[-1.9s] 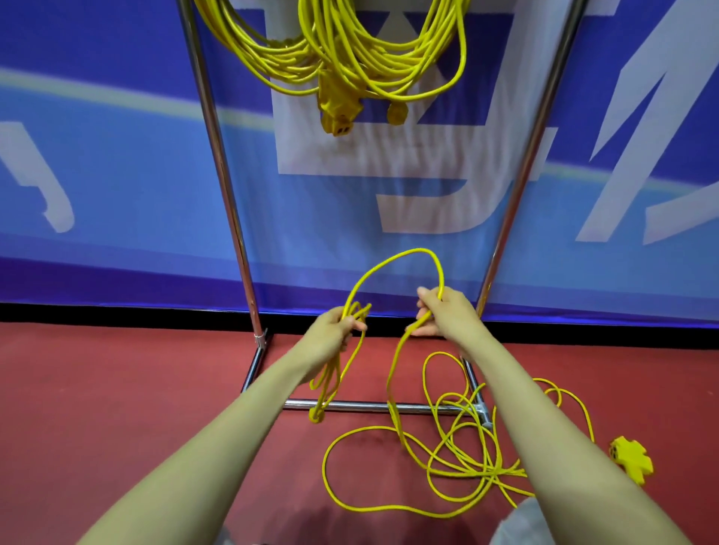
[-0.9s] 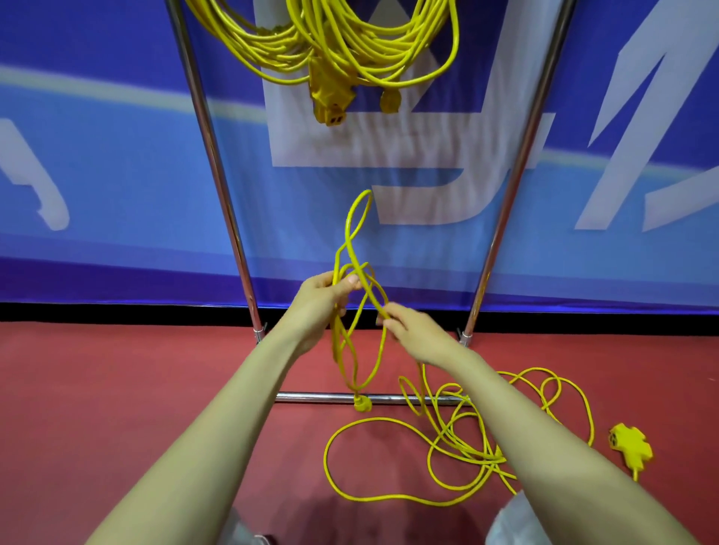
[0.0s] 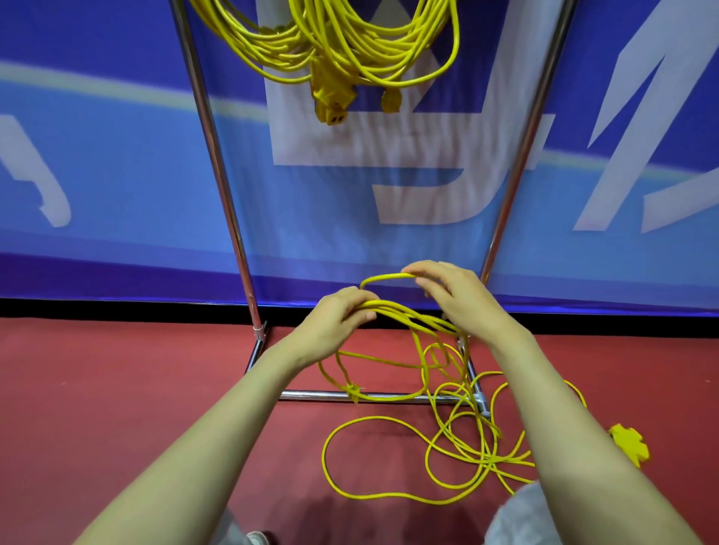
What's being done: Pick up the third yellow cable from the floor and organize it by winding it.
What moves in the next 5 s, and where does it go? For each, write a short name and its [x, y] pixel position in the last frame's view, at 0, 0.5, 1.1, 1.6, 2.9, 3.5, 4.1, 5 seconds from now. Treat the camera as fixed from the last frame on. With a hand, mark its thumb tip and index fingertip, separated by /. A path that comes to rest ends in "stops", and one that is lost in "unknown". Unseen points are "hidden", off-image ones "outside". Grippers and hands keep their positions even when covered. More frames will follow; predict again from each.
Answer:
yellow extension cable: [418, 348] [421, 340] [402, 341] [401, 342] [391, 343] [403, 347] [405, 370] [376, 328]
left hand: [373, 312]/[380, 306] [375, 304]/[384, 298] [348, 284]/[354, 279] [357, 289]/[365, 290] [343, 292]/[348, 302] [352, 292]/[360, 299] [371, 316]/[373, 321] [308, 251]/[310, 232]
right hand: [417, 277]/[401, 272] [406, 285]/[395, 278] [415, 294]/[414, 295] [392, 316]/[390, 294] [407, 300]/[411, 306] [381, 316]/[387, 300] [398, 320]/[394, 322] [397, 316]/[411, 328]

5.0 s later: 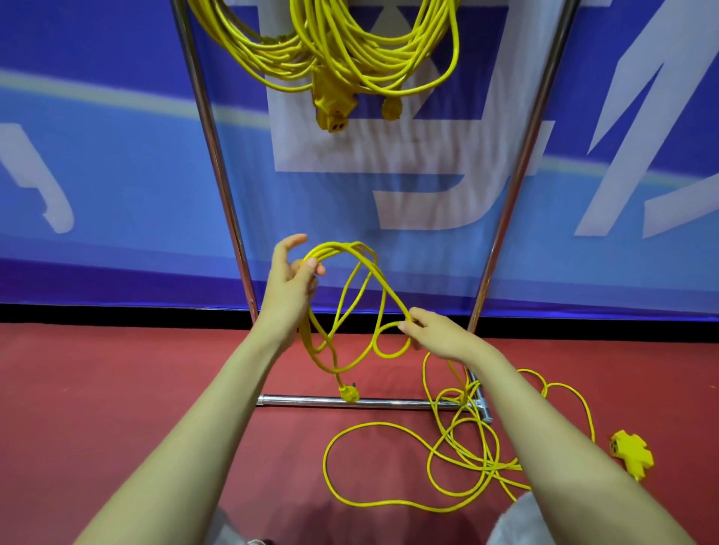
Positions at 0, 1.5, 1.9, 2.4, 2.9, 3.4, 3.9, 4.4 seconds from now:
yellow extension cable: [377, 335] [383, 350] [382, 359] [391, 366] [408, 374] [395, 358] [391, 368] [387, 359]
left hand: [310, 258]/[311, 239] [346, 281]/[357, 288] [370, 337]/[360, 311] [374, 355]/[381, 337] [374, 334]/[384, 319] [354, 302]/[346, 298] [370, 312]/[367, 307] [357, 306]/[355, 303]
right hand: [398, 323]/[412, 334] [415, 294]/[416, 295] [415, 276]/[409, 273] [420, 302]/[402, 292] [402, 318]/[397, 319] [422, 299]/[418, 298] [388, 301]/[383, 290] [407, 296]/[399, 294]

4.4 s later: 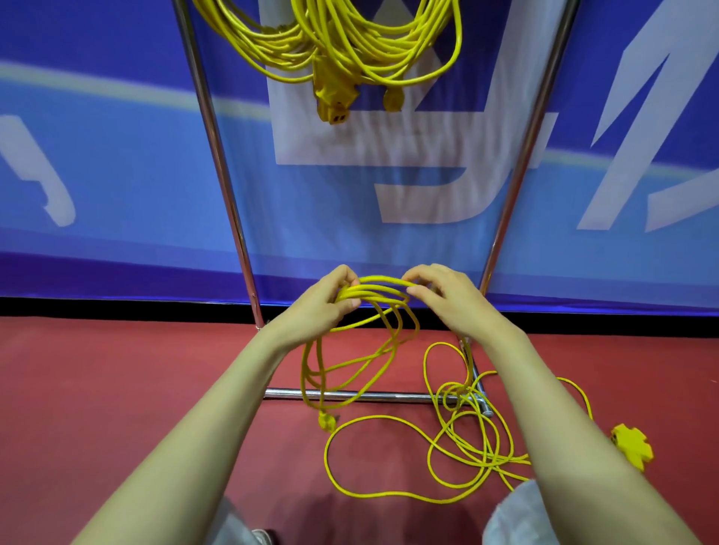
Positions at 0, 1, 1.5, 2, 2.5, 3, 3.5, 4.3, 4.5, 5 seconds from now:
yellow extension cable: [388, 351] [396, 366] [395, 369] [395, 360] [396, 361] [393, 361] [379, 346] [394, 367] [396, 374] [398, 377]
left hand: [358, 299]/[356, 295] [352, 292]/[347, 286] [357, 298]/[352, 302] [375, 304]/[375, 300] [375, 301]/[375, 292] [354, 278]/[355, 279] [357, 293]/[355, 293] [365, 295]/[352, 298] [362, 302]/[349, 300] [369, 313]/[377, 316]
right hand: [408, 289]/[400, 287] [391, 306]/[400, 311] [391, 315]/[403, 321] [400, 280]/[407, 305] [388, 286]/[395, 314] [396, 299]/[396, 293] [396, 278]/[389, 274] [388, 307]/[394, 315] [388, 306]/[394, 317] [393, 317]/[396, 321]

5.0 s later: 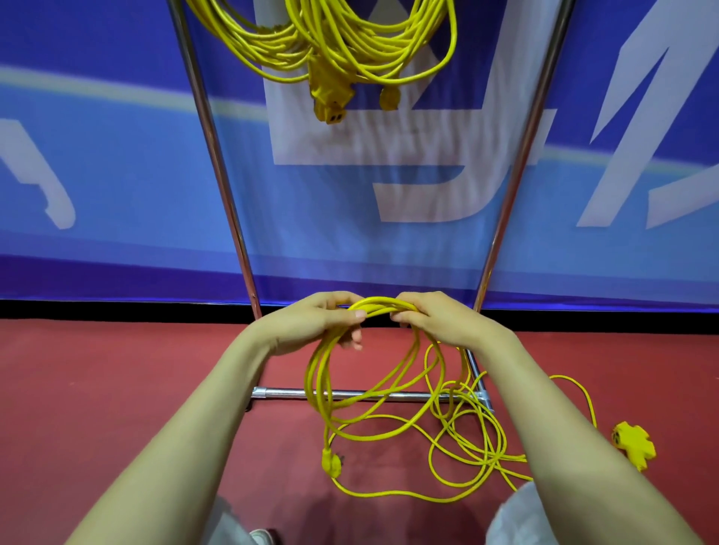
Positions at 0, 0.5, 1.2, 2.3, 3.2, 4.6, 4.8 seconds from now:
yellow extension cable: [395, 376] [395, 379] [361, 330] [378, 360] [365, 351] [369, 360] [359, 342]
left hand: [366, 313]/[374, 315] [365, 311]/[384, 310] [331, 271]/[348, 270] [342, 290]/[358, 310] [321, 273]/[332, 276] [341, 282]/[350, 282] [331, 290]/[345, 284]
right hand: [390, 316]/[393, 320] [388, 322]/[383, 322] [430, 260]/[436, 277] [408, 291]/[396, 286] [429, 270]/[422, 272] [405, 277]/[398, 281] [439, 268]/[435, 273]

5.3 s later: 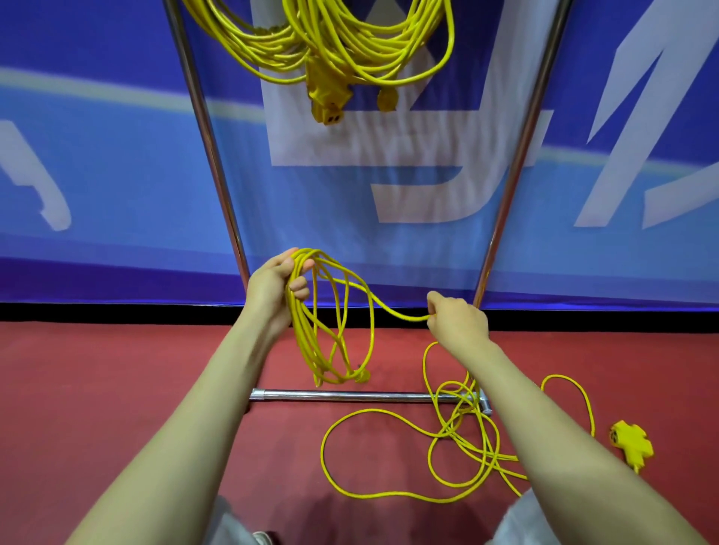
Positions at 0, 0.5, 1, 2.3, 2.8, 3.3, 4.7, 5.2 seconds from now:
yellow extension cable: [348, 331] [349, 336] [343, 337] [354, 348] [349, 354] [353, 351] [370, 359] [368, 359]
left hand: [293, 263]/[306, 251] [289, 253]/[296, 241] [280, 258]/[282, 251] [298, 260]/[302, 254] [309, 268]/[310, 265] [318, 269]/[322, 266] [372, 284]/[374, 282] [342, 287]/[360, 286]
right hand: [443, 314]/[435, 308] [423, 340]/[416, 337] [376, 352]/[351, 346] [387, 357]/[366, 362] [359, 350]/[351, 342] [362, 330]/[362, 319] [389, 325]/[396, 320] [406, 276]/[396, 272]

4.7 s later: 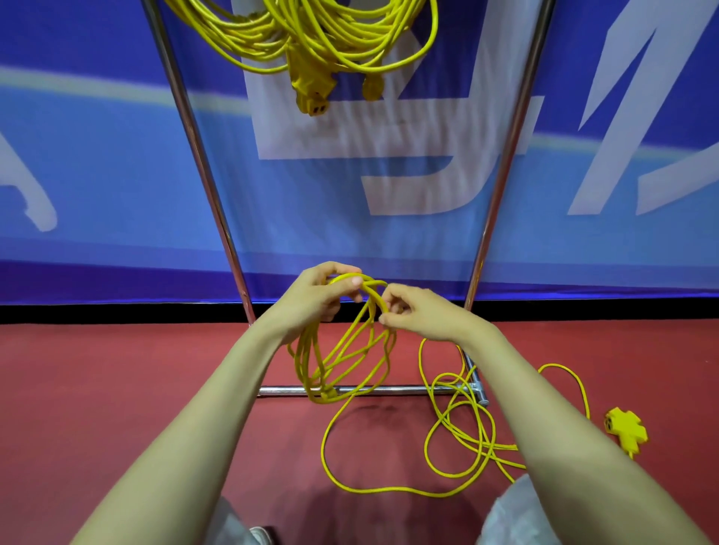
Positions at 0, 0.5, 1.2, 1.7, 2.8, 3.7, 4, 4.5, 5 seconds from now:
yellow extension cable: [359, 354] [358, 353] [382, 369] [379, 359] [362, 347] [359, 342] [344, 333] [363, 370] [364, 371]
left hand: [360, 278]/[362, 275] [330, 282]/[348, 280] [313, 252]/[335, 258] [298, 276]/[316, 275] [280, 256]/[306, 247] [274, 257]/[302, 247] [283, 269]/[304, 265] [363, 314]/[372, 297] [373, 316]/[385, 301]
right hand: [379, 318]/[386, 314] [395, 269]/[385, 265] [372, 319]/[385, 311] [398, 303]/[409, 305] [381, 348]/[381, 344] [376, 346]/[381, 327] [422, 292]/[416, 304] [395, 261]/[388, 263] [399, 262]/[390, 280]

